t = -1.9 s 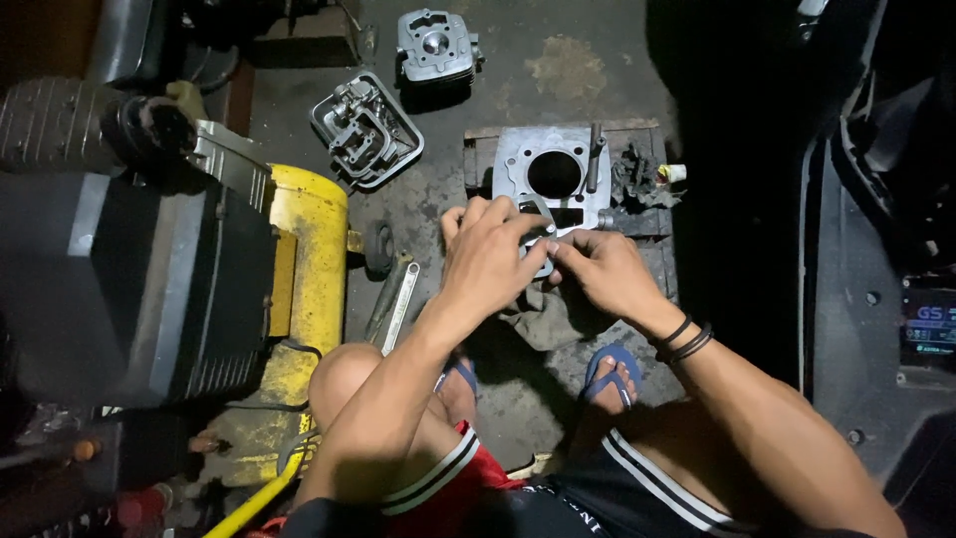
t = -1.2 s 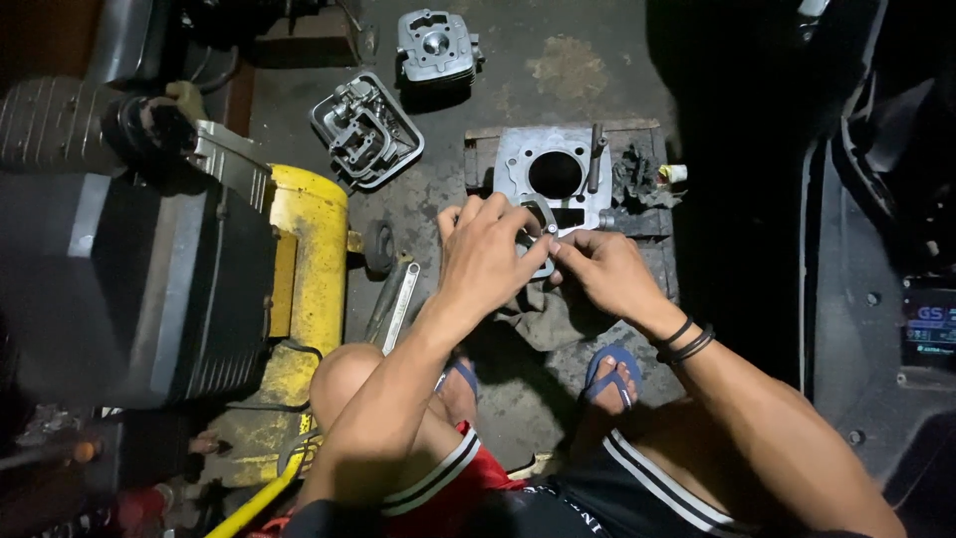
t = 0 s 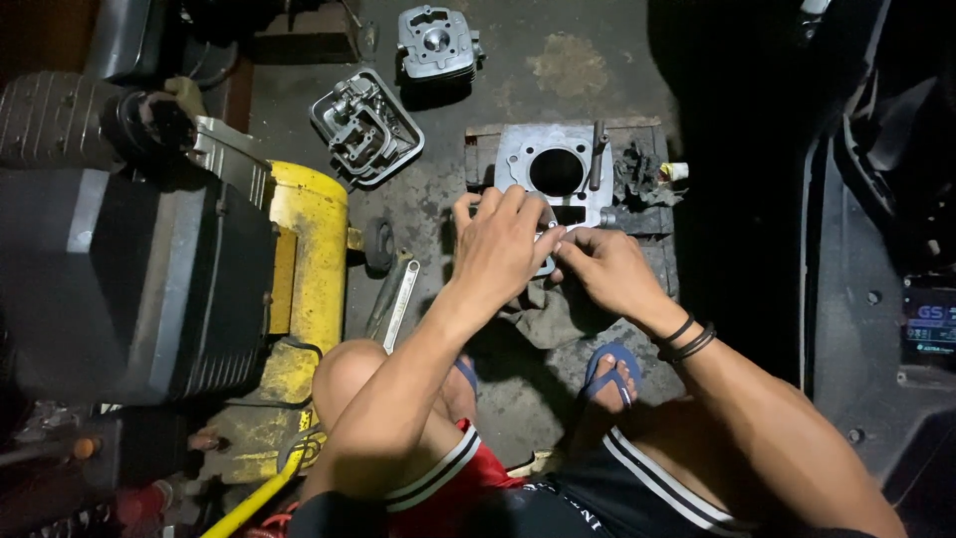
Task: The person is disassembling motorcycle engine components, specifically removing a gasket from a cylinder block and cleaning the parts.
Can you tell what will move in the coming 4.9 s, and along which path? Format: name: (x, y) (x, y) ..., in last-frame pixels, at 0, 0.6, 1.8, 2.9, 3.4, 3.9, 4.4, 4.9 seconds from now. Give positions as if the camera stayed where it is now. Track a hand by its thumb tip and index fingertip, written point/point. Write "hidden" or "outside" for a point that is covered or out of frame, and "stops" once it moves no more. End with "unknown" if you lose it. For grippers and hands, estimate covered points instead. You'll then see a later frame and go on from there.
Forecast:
silver metal cylinder gasket: (539, 236) (539, 239) (508, 237) (682, 222) (682, 219) (635, 244) stops
grey-green cloth rag: (550, 314) (550, 314) (550, 314) (550, 314) (551, 289) (555, 290) (565, 291) (554, 308)
left hand: (560, 228)/(540, 217) (552, 231)/(544, 222) (464, 154)/(454, 161) (505, 182)/(483, 196) (582, 308)/(572, 294) (566, 329)/(564, 300) (557, 281)/(545, 285) (544, 280)/(528, 283)
right hand: (557, 247)/(557, 261) (555, 248)/(552, 259) (564, 249)/(560, 263) (763, 226)/(748, 245) (722, 235)/(726, 233) (631, 284)/(626, 276) (641, 298)/(642, 274) (580, 306)/(576, 297)

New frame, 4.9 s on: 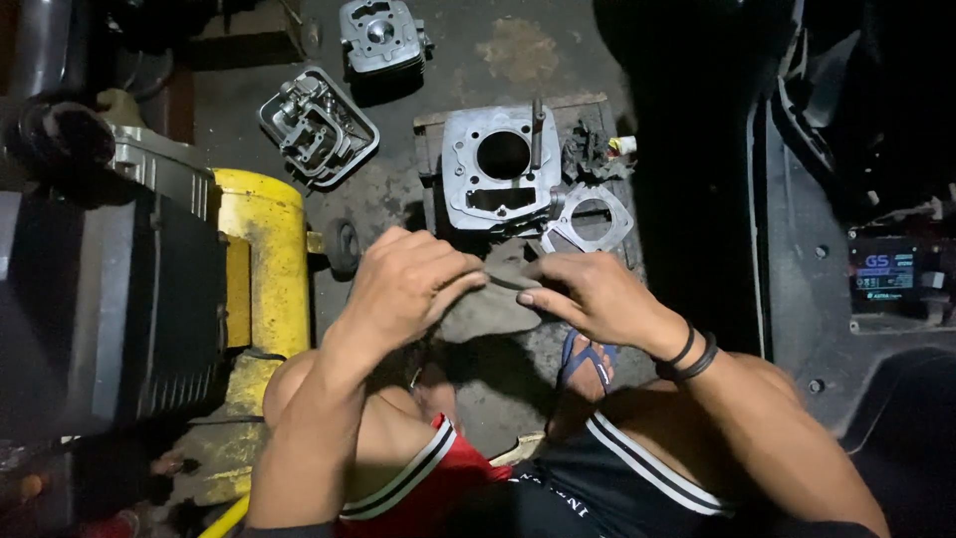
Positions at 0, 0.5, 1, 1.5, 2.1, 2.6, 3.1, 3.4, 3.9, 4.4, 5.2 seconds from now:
grey-green cloth rag: (490, 299) (478, 272) (456, 304) (446, 344) (447, 373) (448, 375) (476, 344) (494, 334) (500, 286) (494, 286) (527, 321)
left hand: (485, 270)/(471, 275) (446, 279)/(448, 243) (433, 311)/(441, 301) (409, 351)/(422, 339) (386, 382)/(403, 368) (408, 378)/(422, 367) (480, 328)/(476, 325) (510, 323)/(510, 318) (487, 262)/(480, 251) (479, 255)/(476, 248) (490, 265)/(474, 251)
right hand: (527, 293)/(524, 284) (520, 269)/(515, 262) (482, 317)/(486, 305) (477, 371)/(490, 362) (493, 425)/(478, 407) (473, 413)/(498, 408) (517, 348)/(536, 337) (516, 345)/(527, 316) (528, 317)/(506, 271) (524, 312)/(506, 274) (564, 335)/(593, 326)

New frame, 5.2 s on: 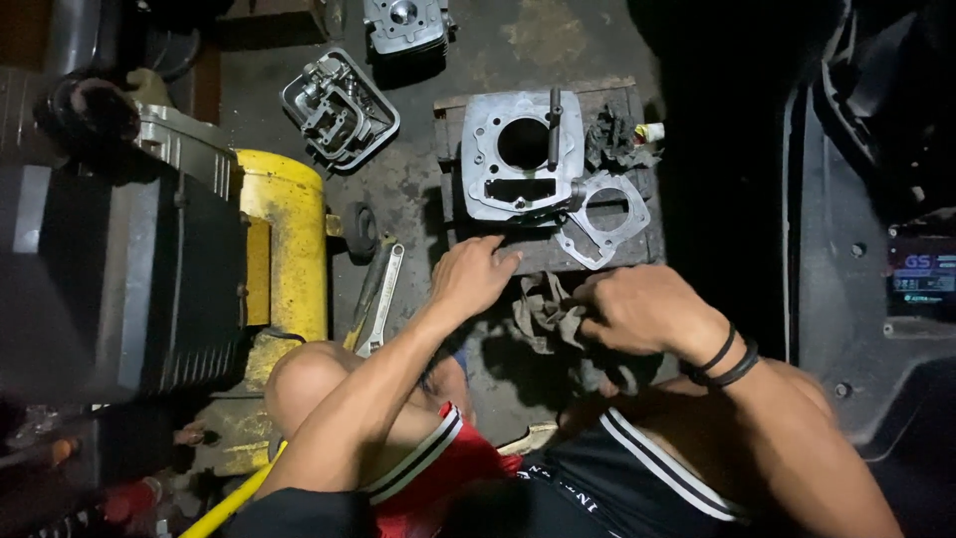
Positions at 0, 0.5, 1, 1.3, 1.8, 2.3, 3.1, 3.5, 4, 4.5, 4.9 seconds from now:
silver metal cylinder gasket: (602, 220) (602, 220) (609, 225) (613, 227) (616, 216) (608, 206) (605, 190) (605, 190) (609, 193) (604, 196) (601, 192)
grey-green cloth rag: (550, 311) (711, 266) (745, 182) (717, 164) (676, 192) (662, 209) (667, 211) (662, 213) (652, 226) (635, 238) (636, 237)
left hand: (514, 253)/(498, 238) (572, 276)/(576, 252) (575, 275)/(574, 259) (570, 268)/(570, 252) (588, 259)/(575, 261) (581, 256)/(566, 264) (580, 259)/(566, 267) (582, 262)/(572, 260) (581, 263)/(577, 256) (583, 264)/(572, 261) (581, 262)/(570, 263)
right hand: (586, 326)/(616, 319) (801, 236)/(790, 219) (804, 166)/(823, 175) (750, 192)/(773, 169) (660, 234)/(694, 217) (629, 258)/(642, 240) (592, 259)/(591, 245) (598, 258)/(597, 253) (633, 265)/(647, 245) (617, 266)/(628, 254) (597, 281)/(609, 270)

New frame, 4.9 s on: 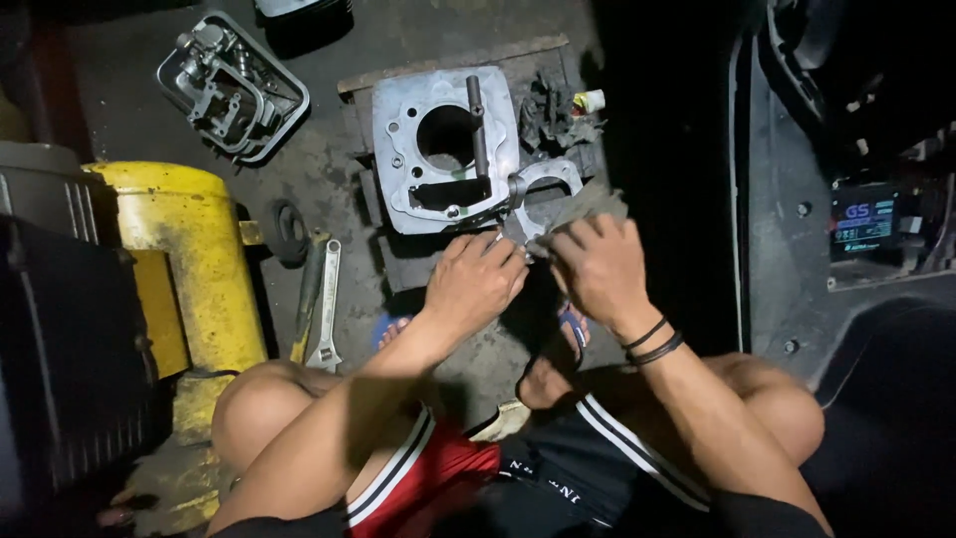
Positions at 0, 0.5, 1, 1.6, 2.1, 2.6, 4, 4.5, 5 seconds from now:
silver metal cylinder gasket: (541, 197) (542, 195) (543, 192) (550, 201) (550, 204) (556, 220) (552, 218) (554, 217) (545, 216)
grey-green cloth rag: (589, 212) (591, 201) (578, 208) (596, 220) (624, 222) (660, 193) (599, 243) (607, 232) (620, 180)
right hand: (550, 265)/(562, 252) (543, 244)/(545, 232) (551, 250)/(561, 234) (594, 221)/(607, 212) (637, 200)/(634, 184) (682, 201)/(682, 191) (597, 229)/(610, 219) (618, 190)/(628, 185) (598, 221)/(610, 203)

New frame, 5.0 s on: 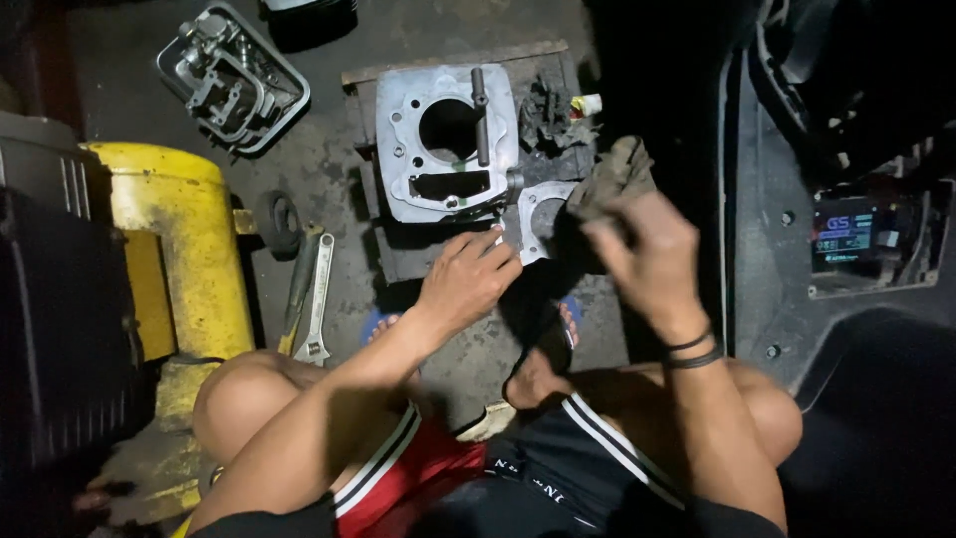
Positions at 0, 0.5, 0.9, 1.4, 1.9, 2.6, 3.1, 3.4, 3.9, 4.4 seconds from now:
silver metal cylinder gasket: (539, 220) (531, 217) (527, 218) (523, 221) (519, 231) (523, 229) (541, 223) (526, 228) (549, 225) (550, 226)
grey-green cloth rag: (612, 187) (585, 224) (551, 225) (543, 232) (548, 221) (554, 217) (598, 207) (551, 226) (619, 218) (593, 233)
right hand: (591, 226)/(602, 209) (532, 221)/(532, 225) (545, 209)/(542, 212) (539, 210)/(543, 213) (545, 194)/(549, 196) (559, 195)/(555, 193) (595, 197)/(610, 191) (549, 210)/(550, 207) (630, 215)/(643, 199) (596, 226)/(605, 220)

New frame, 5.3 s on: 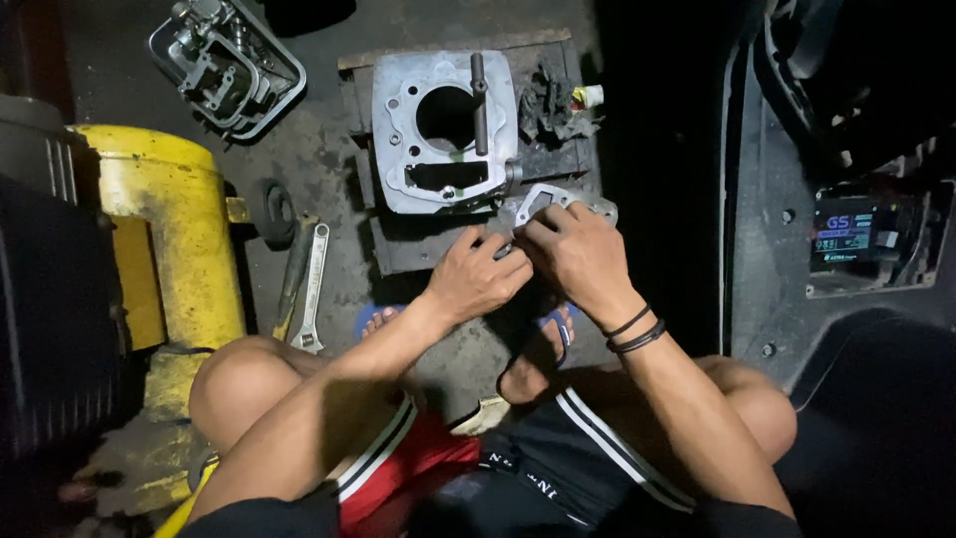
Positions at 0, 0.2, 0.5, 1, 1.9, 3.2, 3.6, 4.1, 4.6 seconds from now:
silver metal cylinder gasket: (547, 209) (538, 206) (526, 210) (526, 227) (561, 222) (574, 224) stops
thin dark metal gasket: hidden hidden hidden hidden hidden (567, 249) (561, 265) (572, 287) (593, 304)
grey-green cloth rag: (586, 221) (584, 215) (583, 211) (556, 209) (647, 268) (721, 294) (576, 298) (530, 335) hidden
left hand: (526, 254)/(513, 266) (524, 255)/(514, 266) (523, 249)/(514, 270) (528, 251)/(515, 271) (529, 246)/(519, 256) (531, 228)/(530, 221) (547, 274)/(558, 261) (542, 290)/(541, 281) (548, 328)/(549, 295)
right hand: (529, 244)/(533, 238) (532, 234)/(528, 230) (524, 236)/(540, 232) (553, 195)/(564, 195) (687, 209)/(698, 202) (871, 259)/(844, 249) (590, 308)/(583, 254) (586, 294)/(598, 276) (721, 312)/(669, 302)

